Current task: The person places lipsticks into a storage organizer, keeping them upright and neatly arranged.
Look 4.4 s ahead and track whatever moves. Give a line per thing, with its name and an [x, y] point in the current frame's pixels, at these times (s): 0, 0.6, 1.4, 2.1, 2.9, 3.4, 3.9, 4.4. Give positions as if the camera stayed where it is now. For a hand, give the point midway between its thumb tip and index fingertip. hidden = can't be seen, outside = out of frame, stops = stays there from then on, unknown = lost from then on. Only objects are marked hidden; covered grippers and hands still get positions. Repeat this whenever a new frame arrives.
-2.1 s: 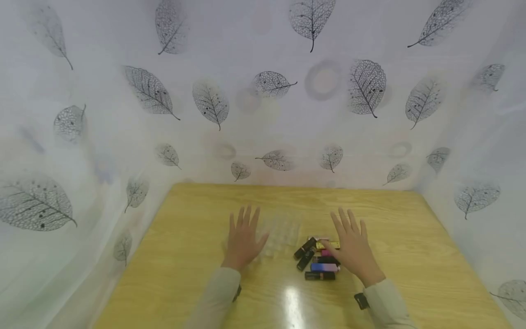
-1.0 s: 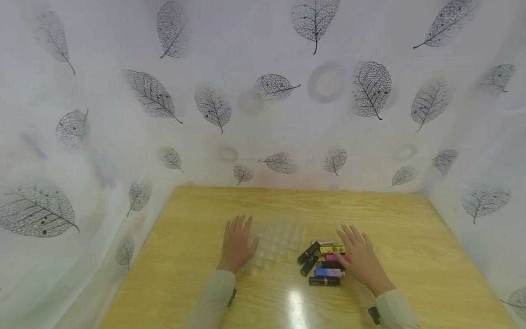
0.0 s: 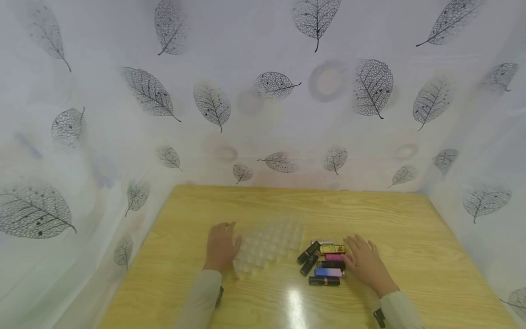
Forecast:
pink lipstick: [334, 258] [334, 258] [334, 258] [338, 257] [341, 258] [346, 258] stops
right hand: [344, 248] [341, 255] [346, 258] [347, 260] stops

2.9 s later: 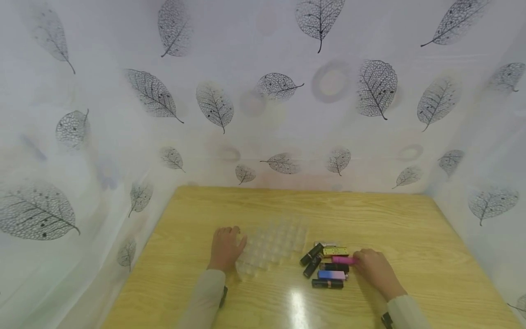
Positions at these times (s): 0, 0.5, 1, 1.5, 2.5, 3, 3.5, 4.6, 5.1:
pink lipstick: [344, 260] [349, 261] [350, 261] [352, 262] [354, 263] [354, 263] [355, 262] [354, 260] [354, 247]
right hand: [354, 264] [355, 264] [352, 265] [353, 266] [352, 266] [352, 266] [354, 266] [352, 262] [353, 251]

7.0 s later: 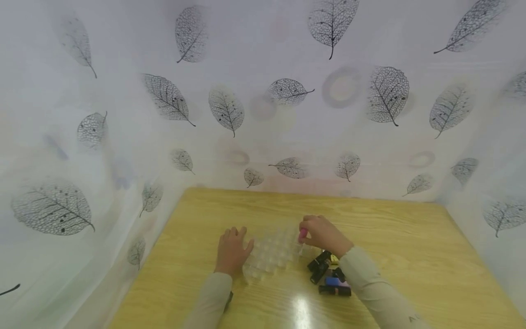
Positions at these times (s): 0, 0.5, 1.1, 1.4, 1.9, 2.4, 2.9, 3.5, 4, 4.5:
right hand: [301, 241] [298, 242] [298, 244] [297, 244] [297, 244] [297, 244] [301, 237] [321, 248] [335, 258] [341, 264]

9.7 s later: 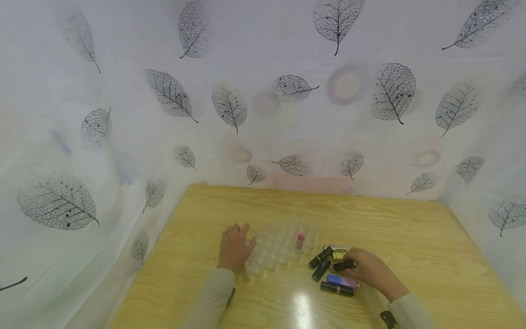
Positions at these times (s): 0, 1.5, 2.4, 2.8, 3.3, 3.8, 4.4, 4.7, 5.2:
black lipstick with rose-gold end: [345, 265] [348, 247] [341, 248] stops
left hand: [251, 233] [267, 229] [334, 254] [335, 256] [330, 253] [328, 246] [338, 248] [338, 249] [301, 234]
right hand: [344, 269] [348, 251] [341, 253] [337, 253] [338, 252] [341, 254] [333, 256] stops

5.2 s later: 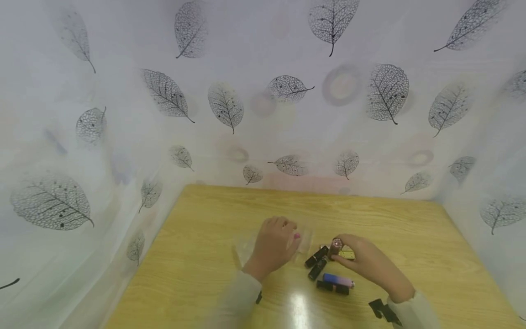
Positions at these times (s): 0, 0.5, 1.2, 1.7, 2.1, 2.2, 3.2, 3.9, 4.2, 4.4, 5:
black lipstick with rose-gold end: [335, 248] [336, 246] [333, 244] [327, 236] [316, 226] [315, 227] [309, 229] [309, 233] stops
left hand: [297, 233] [256, 225] [246, 230] stops
right hand: [331, 255] [332, 254] [331, 252] [325, 244] [314, 233] [313, 232] [308, 233] [309, 233] [309, 232] [310, 231] [323, 241]

